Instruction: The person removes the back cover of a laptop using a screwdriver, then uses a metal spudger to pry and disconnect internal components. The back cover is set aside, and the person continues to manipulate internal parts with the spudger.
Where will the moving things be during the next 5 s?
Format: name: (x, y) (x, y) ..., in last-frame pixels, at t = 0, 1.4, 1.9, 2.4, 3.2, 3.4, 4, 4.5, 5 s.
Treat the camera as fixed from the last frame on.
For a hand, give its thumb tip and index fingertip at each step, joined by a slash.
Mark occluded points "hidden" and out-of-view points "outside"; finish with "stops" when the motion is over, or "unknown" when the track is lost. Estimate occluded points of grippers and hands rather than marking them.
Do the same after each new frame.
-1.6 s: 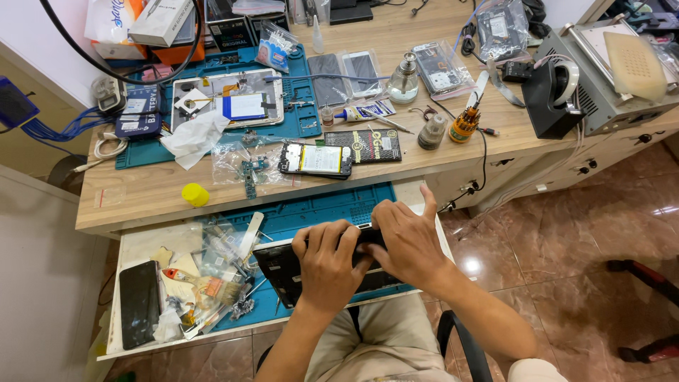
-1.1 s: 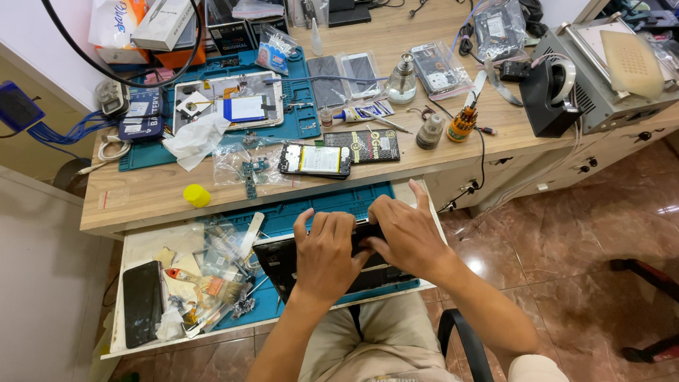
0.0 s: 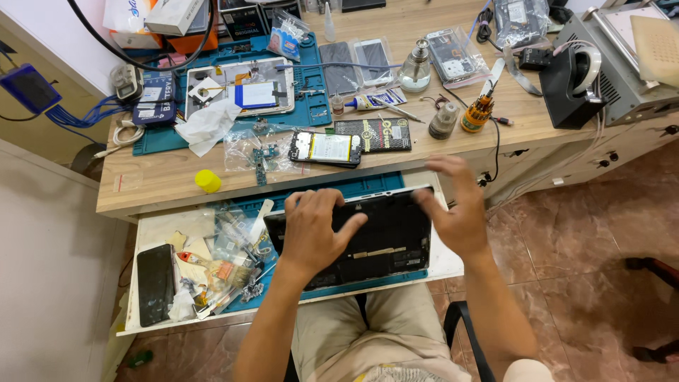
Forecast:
black vented laptop back cover: (353, 225) (357, 216) (356, 216) (352, 215) (353, 216) (354, 219) (354, 187) (324, 141) (324, 141)
left hand: (363, 220)/(342, 205) (347, 186)/(340, 195) (333, 194)/(332, 188) (290, 223)/(282, 211) (294, 227)/(294, 223) (296, 235)/(293, 226) (293, 205)/(288, 191) (263, 151)/(260, 143) (267, 157)/(260, 145)
right hand: (414, 191)/(426, 165) (400, 234)/(415, 200) (404, 233)/(414, 201) (414, 220)/(412, 200) (418, 218)/(416, 204) (421, 220)/(419, 204) (423, 193)/(422, 176) (386, 147)/(384, 134) (391, 152)/(393, 131)

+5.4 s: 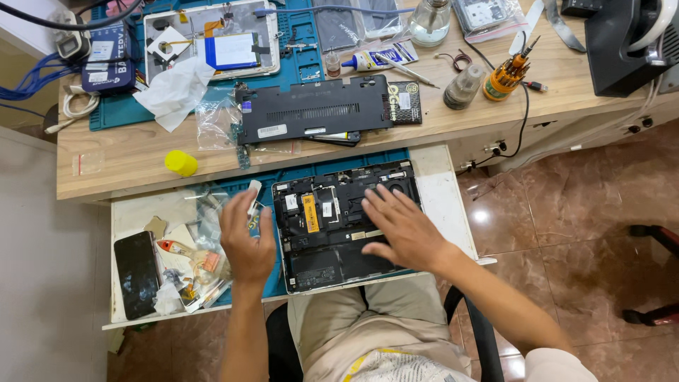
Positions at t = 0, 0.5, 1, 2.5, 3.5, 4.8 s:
black laptop: (346, 226) (346, 226) (346, 226) (353, 226) (409, 233) (367, 223)
left hand: (264, 208)/(255, 190) (286, 262)/(281, 250) (283, 264)/(281, 254) (288, 254)/(272, 237) (338, 267)/(326, 252) (334, 251)/(298, 237)
right hand: (360, 251)/(362, 204) (390, 220)/(397, 188) (390, 221)/(401, 192) (406, 215)/(421, 199) (471, 217)/(474, 203) (420, 209)/(434, 195)

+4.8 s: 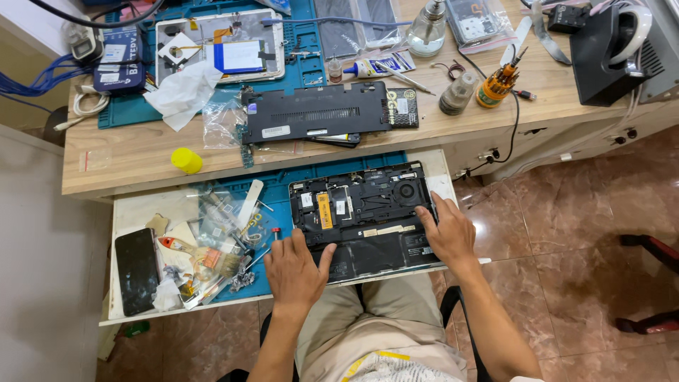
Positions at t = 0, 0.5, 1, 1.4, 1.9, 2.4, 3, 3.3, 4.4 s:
black laptop: (366, 222) (363, 222) (360, 223) (351, 224) stops
precision screwdriver with red cap: (277, 238) (277, 238) (277, 238) (277, 238) (277, 238) (277, 238) (277, 238) (261, 260) (377, 213)
left hand: (334, 247)/(298, 233) (337, 241)/(296, 207) (320, 230)/(275, 206) (318, 236)/(268, 213) (311, 284)/(297, 271) (280, 284)/(274, 277) (277, 271)/(269, 272) (272, 272)/(266, 273) (346, 218)/(341, 209)
right hand: (417, 208)/(431, 195) (420, 216)/(445, 186) (435, 235)/(451, 194) (427, 238)/(440, 200) (430, 252)/(434, 258) (427, 254)/(430, 258) (429, 250)/(429, 256) (430, 248)/(433, 244) (384, 226)/(386, 218)

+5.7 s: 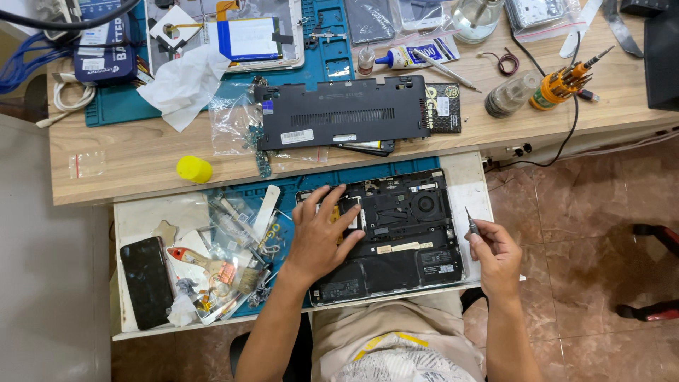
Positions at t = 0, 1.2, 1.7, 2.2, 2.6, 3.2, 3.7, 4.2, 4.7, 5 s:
left hand: (362, 229)/(358, 211) (380, 233)/(368, 204) (382, 235)/(379, 209) (385, 232)/(380, 206) (384, 230)/(378, 203) (373, 208)/(375, 193) (302, 191)/(318, 179) (292, 197)/(296, 184) (324, 214)/(306, 183) (331, 221)/(310, 186)

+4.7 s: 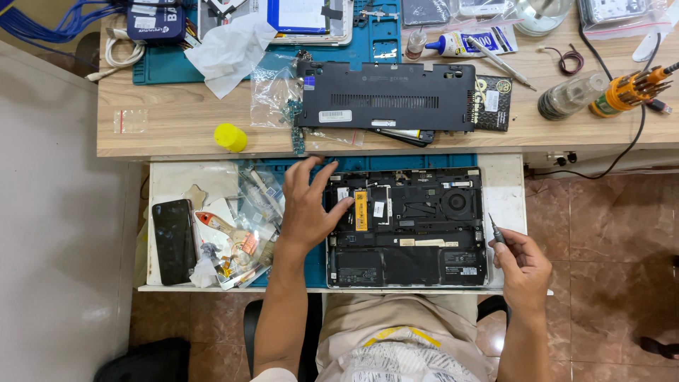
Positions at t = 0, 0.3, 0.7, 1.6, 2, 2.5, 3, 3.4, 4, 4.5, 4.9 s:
left hand: (351, 198)/(337, 164) (357, 206)/(340, 168) (354, 209)/(337, 168) (364, 216)/(381, 214) (358, 217)/(378, 214) (327, 194)/(345, 184) (328, 187)/(342, 182) (333, 187)/(343, 182) (369, 213)/(376, 211) (402, 243)/(404, 228) (402, 244)/(407, 228)

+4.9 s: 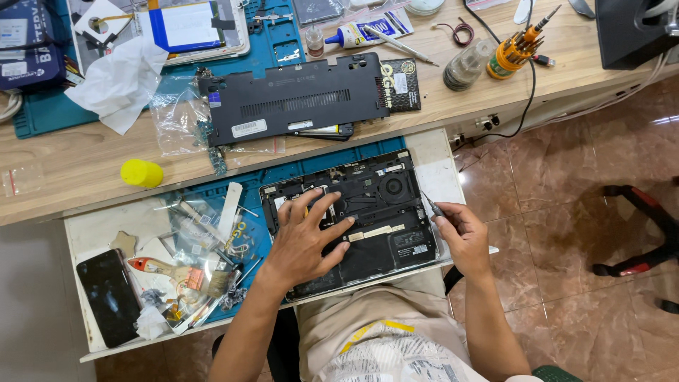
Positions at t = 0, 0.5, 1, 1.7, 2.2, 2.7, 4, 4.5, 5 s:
precision screwdriver with red cap: (437, 210) (439, 209) (435, 208) (437, 208) (435, 207) (442, 205) (442, 191) (437, 190) (444, 195)
left hand: (348, 241)/(350, 224) (344, 237)/(348, 223) (334, 235)/(343, 217) (339, 236)/(346, 220) (305, 214)/(315, 190) (324, 210)/(325, 189) stops
right hand: (439, 219)/(437, 205) (441, 218)/(440, 204) (438, 217)/(437, 204) (439, 216)/(438, 203) (438, 217)/(436, 202) (443, 215)/(447, 202) (445, 199)/(450, 194) (441, 198)/(445, 190) (445, 199)/(453, 194)

